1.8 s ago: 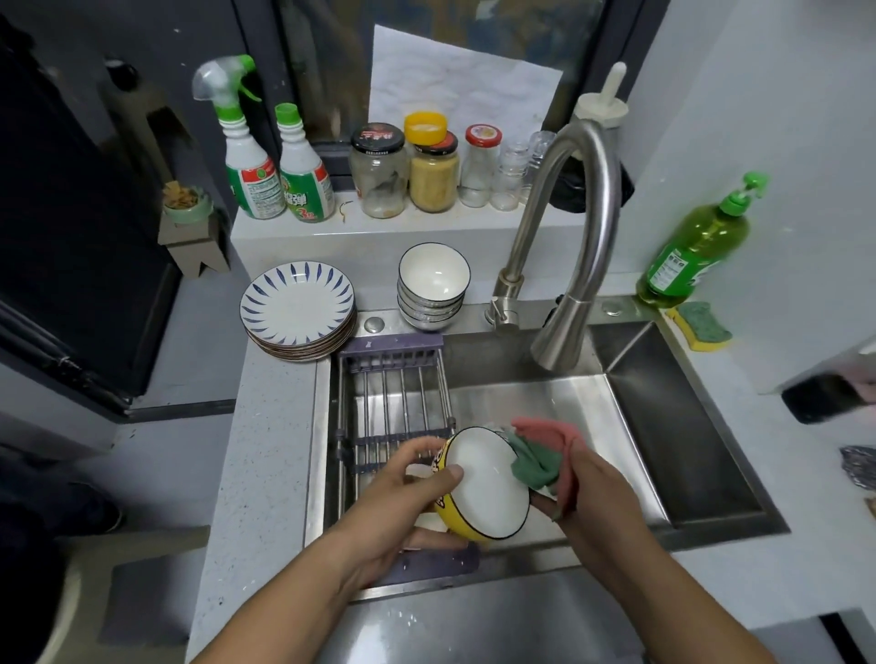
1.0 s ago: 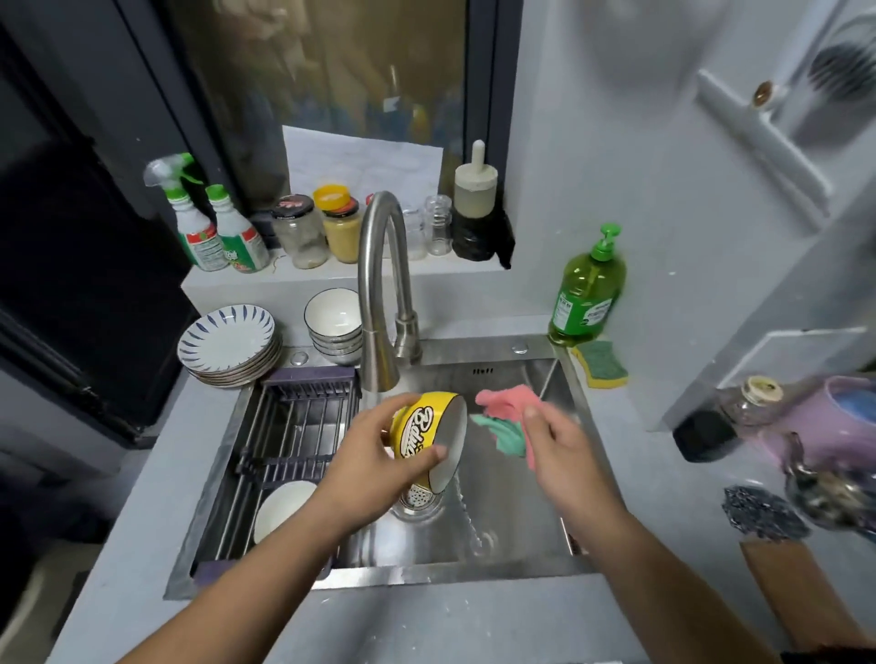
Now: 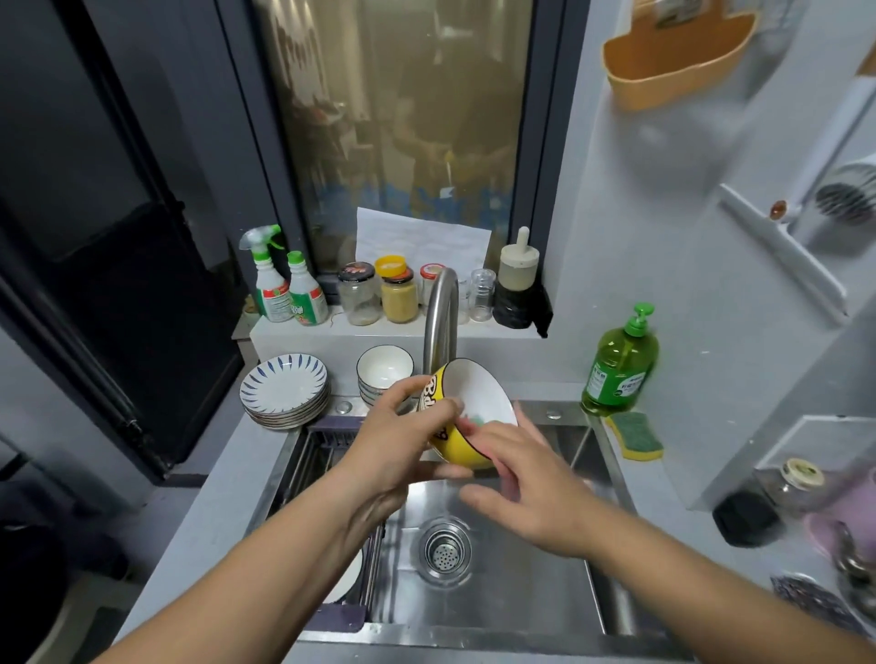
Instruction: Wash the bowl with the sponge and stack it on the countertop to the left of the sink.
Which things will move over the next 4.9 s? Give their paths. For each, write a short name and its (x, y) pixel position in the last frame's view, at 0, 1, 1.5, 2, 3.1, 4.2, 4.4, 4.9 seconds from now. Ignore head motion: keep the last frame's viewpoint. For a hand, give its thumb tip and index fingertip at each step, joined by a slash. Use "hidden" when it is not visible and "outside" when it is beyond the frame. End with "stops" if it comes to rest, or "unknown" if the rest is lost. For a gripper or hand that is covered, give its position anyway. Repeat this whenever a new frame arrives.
yellow duck bowl with white interior: (467, 409) (442, 416) (439, 408) (427, 407) (428, 426) (429, 481) (436, 489) (443, 497)
pink and green sponge cloth: (480, 431) (467, 404) (465, 406) (494, 467) (452, 434) (531, 453) (529, 467) (515, 463)
left hand: (463, 405)/(444, 380) (422, 353)/(480, 414) (399, 342)/(472, 417) (407, 352)/(469, 411) (399, 366)/(467, 422) (423, 431)/(436, 454) (430, 439)/(442, 462) (443, 449)/(444, 470)
right hand: (460, 489)/(451, 454) (461, 494)/(464, 453) (449, 472)/(461, 450) (441, 434)/(452, 457) (439, 506)/(432, 470) (516, 429)/(520, 413) (519, 412)/(520, 449) (528, 444)/(520, 462)

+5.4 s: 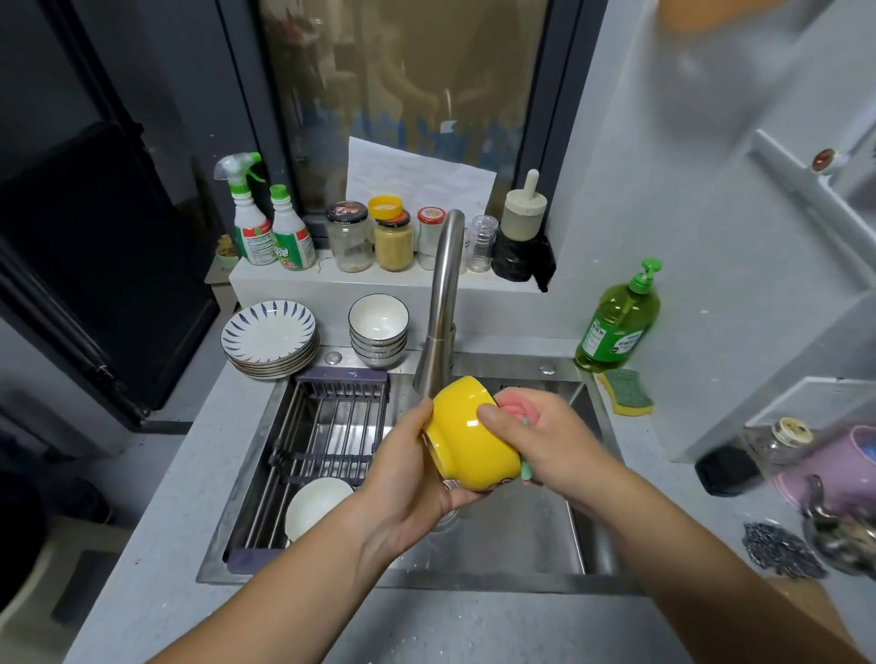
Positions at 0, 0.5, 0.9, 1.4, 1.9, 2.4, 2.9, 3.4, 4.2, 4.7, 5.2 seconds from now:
yellow duck bowl with white interior: (468, 434) (456, 427) (456, 431) (442, 382) (463, 408) (459, 381) (510, 424) (431, 367) (305, 365) (355, 301) (373, 311)
pink and green sponge cloth: (516, 418) (534, 390) (456, 388) (498, 384) (508, 377) (506, 374) (528, 363) (465, 365) (339, 355) (390, 297) (402, 297)
left hand: (436, 401)/(476, 416) (455, 437)/(446, 404) (476, 454)/(451, 399) (452, 401)/(428, 364) (470, 420)/(468, 417) (469, 387)/(459, 377) (505, 399)/(494, 398) (432, 362)/(456, 363) (290, 326)/(301, 340) (344, 325)/(353, 277) (367, 334)/(376, 288)
right hand: (472, 406)/(477, 421) (526, 349)/(513, 356) (468, 376)/(436, 371) (498, 355)/(483, 333) (472, 402)/(477, 337) (503, 352)/(491, 324) (497, 378)/(488, 358) (450, 389)/(445, 338) (339, 324)/(331, 340) (390, 297)/(379, 294) (395, 290)/(400, 301)

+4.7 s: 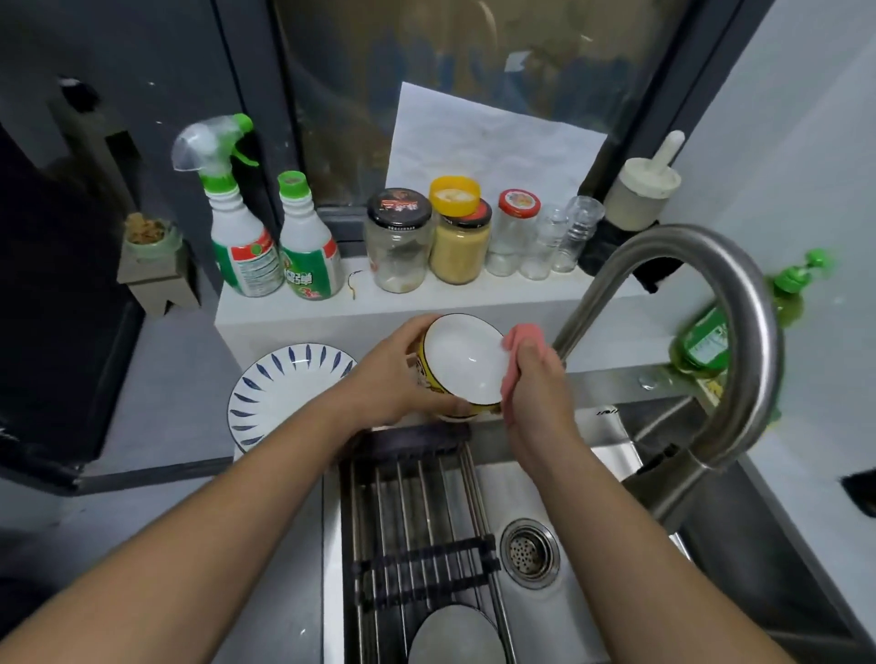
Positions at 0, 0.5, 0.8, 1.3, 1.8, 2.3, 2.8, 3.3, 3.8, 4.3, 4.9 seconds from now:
white ribbed bowl with dark rim: (456, 639) (456, 639) (456, 639) (456, 639) (456, 639) (453, 652) (557, 632) (742, 612) (851, 544) outside (866, 560)
pink and green sponge cloth: (521, 352) (517, 339) (528, 341) (528, 374) (506, 594) (492, 616) (667, 652) outside outside outside outside
left hand: (467, 411)/(453, 323) (473, 401)/(464, 324) (469, 401)/(459, 325) (468, 398)/(427, 321) (433, 504)/(407, 480) (415, 625)/(430, 626) (570, 663)/(550, 620) outside/(848, 627) outside outside outside
right hand: (521, 351)/(503, 348) (516, 334)/(503, 340) (526, 339)/(514, 342) (527, 363)/(517, 354) (494, 554)/(491, 572) (489, 621)/(489, 635) (666, 596)/(643, 612) outside outside outside outside

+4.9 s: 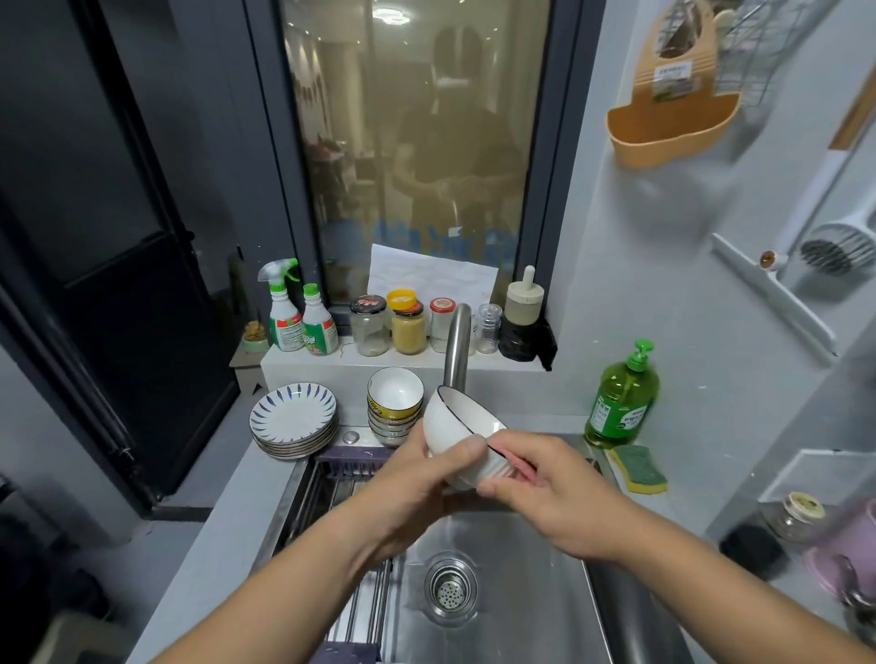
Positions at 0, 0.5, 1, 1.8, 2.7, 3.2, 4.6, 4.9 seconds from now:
white ribbed bowl with dark rim: (465, 435) (459, 443) (453, 441) (468, 464) (443, 443) (436, 420) (467, 443) (451, 436)
pink and green sponge cloth: (519, 465) (525, 476) (518, 482) (538, 453) (478, 417) (495, 424) (482, 389) (496, 420)
left hand: (496, 441)/(484, 427) (438, 415)/(499, 445) (424, 392)/(506, 464) (457, 478)/(464, 435) (466, 465)/(436, 423) (429, 410)/(435, 416) (468, 444)/(463, 411) (462, 437)/(460, 429)
right hand: (477, 480)/(474, 478) (467, 493)/(465, 482) (464, 488)/(474, 486) (497, 489)/(468, 438) (481, 413)/(465, 380) (450, 439)/(488, 377) (487, 387)/(467, 369) (466, 439)/(486, 385)

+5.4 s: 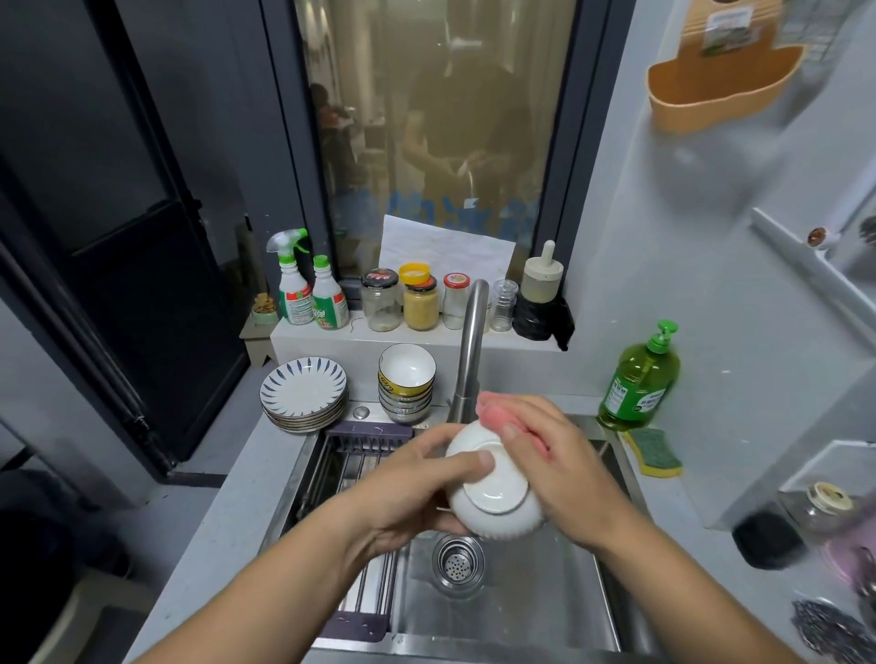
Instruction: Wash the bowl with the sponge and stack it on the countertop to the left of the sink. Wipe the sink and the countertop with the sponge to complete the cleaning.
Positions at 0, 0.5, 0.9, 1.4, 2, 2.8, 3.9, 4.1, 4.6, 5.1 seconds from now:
white ribbed bowl with dark rim: (494, 481) (467, 407) (375, 362) (352, 355) (397, 353) (407, 361) stops
pink and green sponge cloth: (504, 418) (520, 422) (413, 364) (393, 362) (429, 346) (411, 397) (336, 407) (344, 407) (360, 394) (365, 388)
left hand: (493, 463)/(491, 442) (477, 436)/(450, 393) (360, 360)/(371, 344) (343, 366)/(348, 326) (394, 377)/(393, 329) (401, 386)/(394, 336) (295, 437)/(305, 449) (297, 435)/(306, 446) (295, 419)/(310, 437) (298, 417)/(313, 442)
right hand: (496, 427)/(479, 404) (523, 405)/(524, 363) (407, 338)/(406, 313) (396, 347)/(385, 358) (424, 341)/(428, 342) (424, 386)/(411, 381) (342, 407)/(342, 389) (320, 435)/(332, 409) (313, 433)/(354, 396) (320, 441)/(351, 388)

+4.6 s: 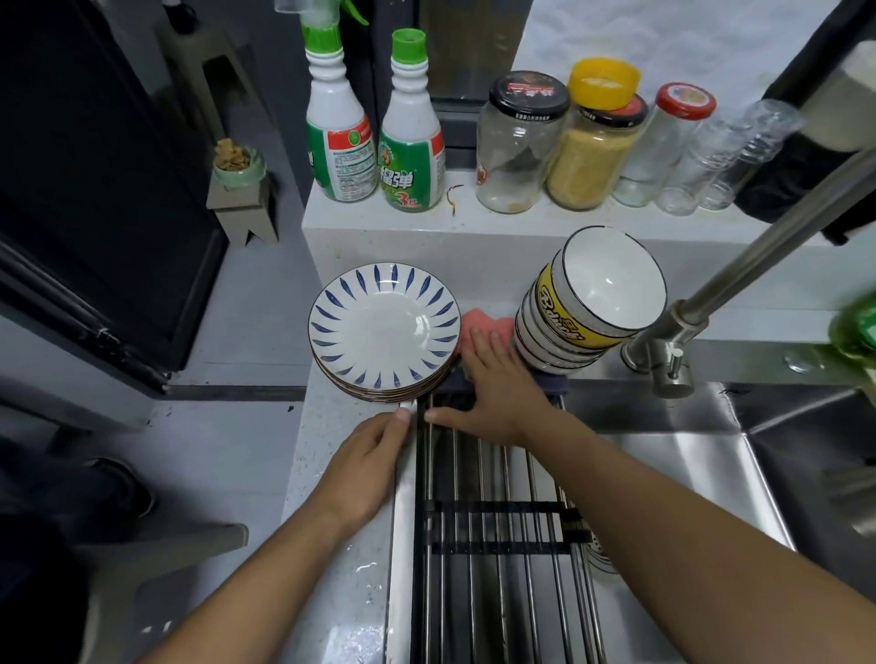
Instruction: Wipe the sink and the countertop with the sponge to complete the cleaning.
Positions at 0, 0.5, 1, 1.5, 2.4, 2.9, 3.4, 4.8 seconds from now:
pink and green sponge cloth: (486, 333) (485, 319) (481, 350) (479, 359) (349, 464) (333, 462) (339, 474) (352, 522)
left hand: (402, 401)/(423, 422) (407, 397)/(421, 420) (435, 427)/(447, 453) (436, 440)/(439, 475) (294, 550)/(267, 514) (260, 567)/(287, 529) (258, 570)/(288, 531) outside/(272, 613)
right hand: (426, 412)/(463, 330) (424, 412)/(454, 316) (444, 429)/(464, 352) (462, 436)/(456, 368) (339, 524)/(339, 451) (325, 526)/(328, 465) (345, 522)/(330, 469) (344, 579)/(346, 494)

